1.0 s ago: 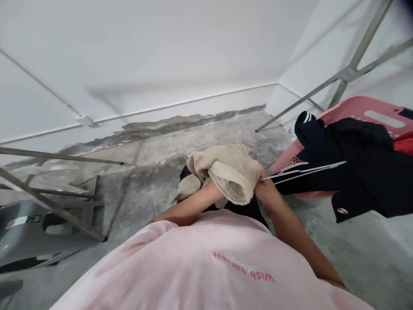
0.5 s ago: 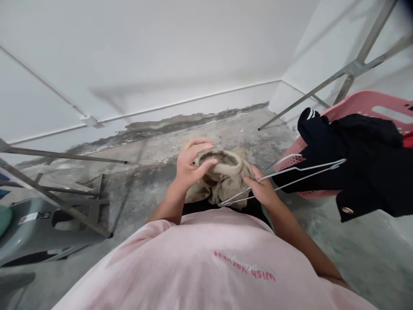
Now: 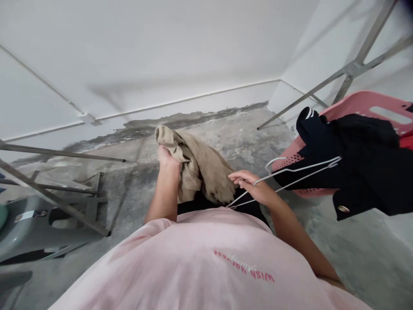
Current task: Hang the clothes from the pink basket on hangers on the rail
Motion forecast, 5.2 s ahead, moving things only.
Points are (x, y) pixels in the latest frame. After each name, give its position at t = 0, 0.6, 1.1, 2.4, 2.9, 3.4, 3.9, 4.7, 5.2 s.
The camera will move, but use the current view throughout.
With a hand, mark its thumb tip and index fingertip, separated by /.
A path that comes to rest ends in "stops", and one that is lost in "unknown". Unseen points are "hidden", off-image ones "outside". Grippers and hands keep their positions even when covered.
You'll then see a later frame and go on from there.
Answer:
beige shirt: (217, 170) (210, 165) (222, 179) (217, 172) (227, 175) (227, 174) (227, 171) (247, 157) (242, 169)
white wire hanger: (283, 179) (270, 163) (248, 170) (288, 146) (294, 132) (250, 166) (245, 167) (289, 158) (272, 165)
right hand: (238, 181)/(229, 177) (230, 191)/(223, 179) (238, 176)/(239, 168) (335, 166)/(322, 153) (347, 193)/(302, 187) (265, 173)/(260, 175) (255, 170)/(253, 171) (297, 162)/(293, 169) unknown

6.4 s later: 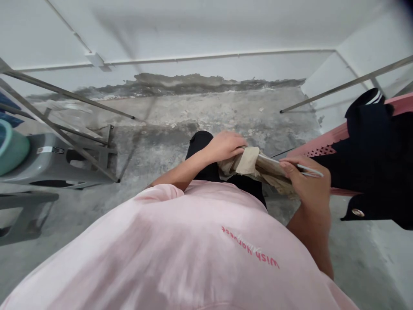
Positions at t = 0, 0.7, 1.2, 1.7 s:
beige shirt: (255, 167) (256, 153) (258, 153) (258, 149)
white wire hanger: (274, 160) (271, 130) (268, 124) (277, 114)
left hand: (248, 148)/(247, 147) (207, 108)/(208, 111) (211, 109)/(216, 109) (213, 103)/(213, 91)
right hand: (282, 163)/(279, 163) (319, 168)/(309, 163) (335, 184)/(325, 176) (305, 164)/(303, 164)

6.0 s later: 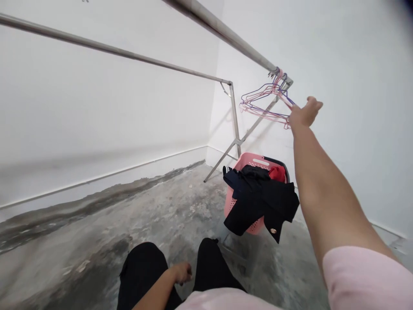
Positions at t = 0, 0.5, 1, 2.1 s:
purple wire hanger: (274, 92) (275, 94) (271, 90) (302, 157)
right hand: (293, 108)/(304, 101) (273, 103)/(280, 100) (273, 91)/(270, 94) (262, 166)/(258, 164)

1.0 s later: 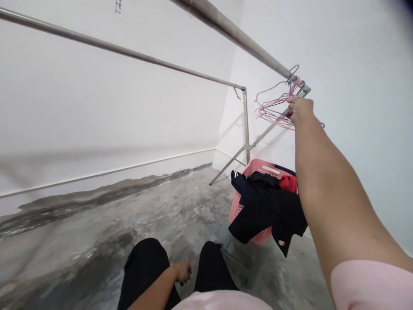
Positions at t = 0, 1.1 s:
purple wire hanger: (287, 96) (318, 167)
right hand: (290, 98)/(286, 100) (273, 173)/(269, 170)

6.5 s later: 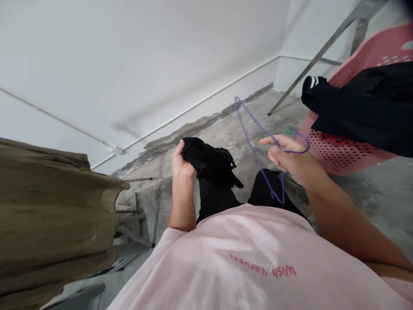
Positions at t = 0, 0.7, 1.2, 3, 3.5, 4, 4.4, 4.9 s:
purple wire hanger: (266, 151) (245, 164) (242, 166) (266, 142) (288, 140) (301, 153) (276, 152) (219, 131)
black jacket with gold buttons: (210, 162) (213, 171) (214, 170) (247, 146) (262, 169) (266, 174) (261, 178) (234, 150)
left hand: (184, 138)/(190, 140) (193, 150)/(193, 149) (197, 157)/(200, 153) (188, 159)/(186, 161) (244, 206)/(250, 192) (231, 175)/(229, 165) (245, 172)/(238, 175) (190, 154)/(191, 151)
right hand: (267, 147)/(260, 143) (255, 165)/(257, 171) (250, 167)/(254, 172) (262, 137)/(269, 137) (296, 133)/(274, 142) (342, 137)/(296, 153) (266, 147)/(258, 161) (267, 138)/(278, 127)

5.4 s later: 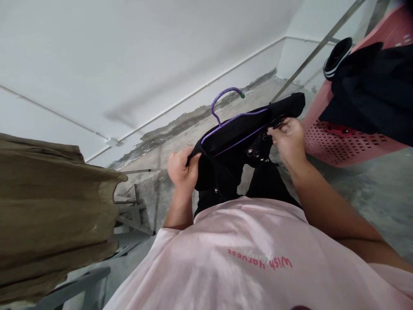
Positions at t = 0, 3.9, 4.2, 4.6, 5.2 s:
black jacket with gold buttons: (236, 146) outside outside outside hidden

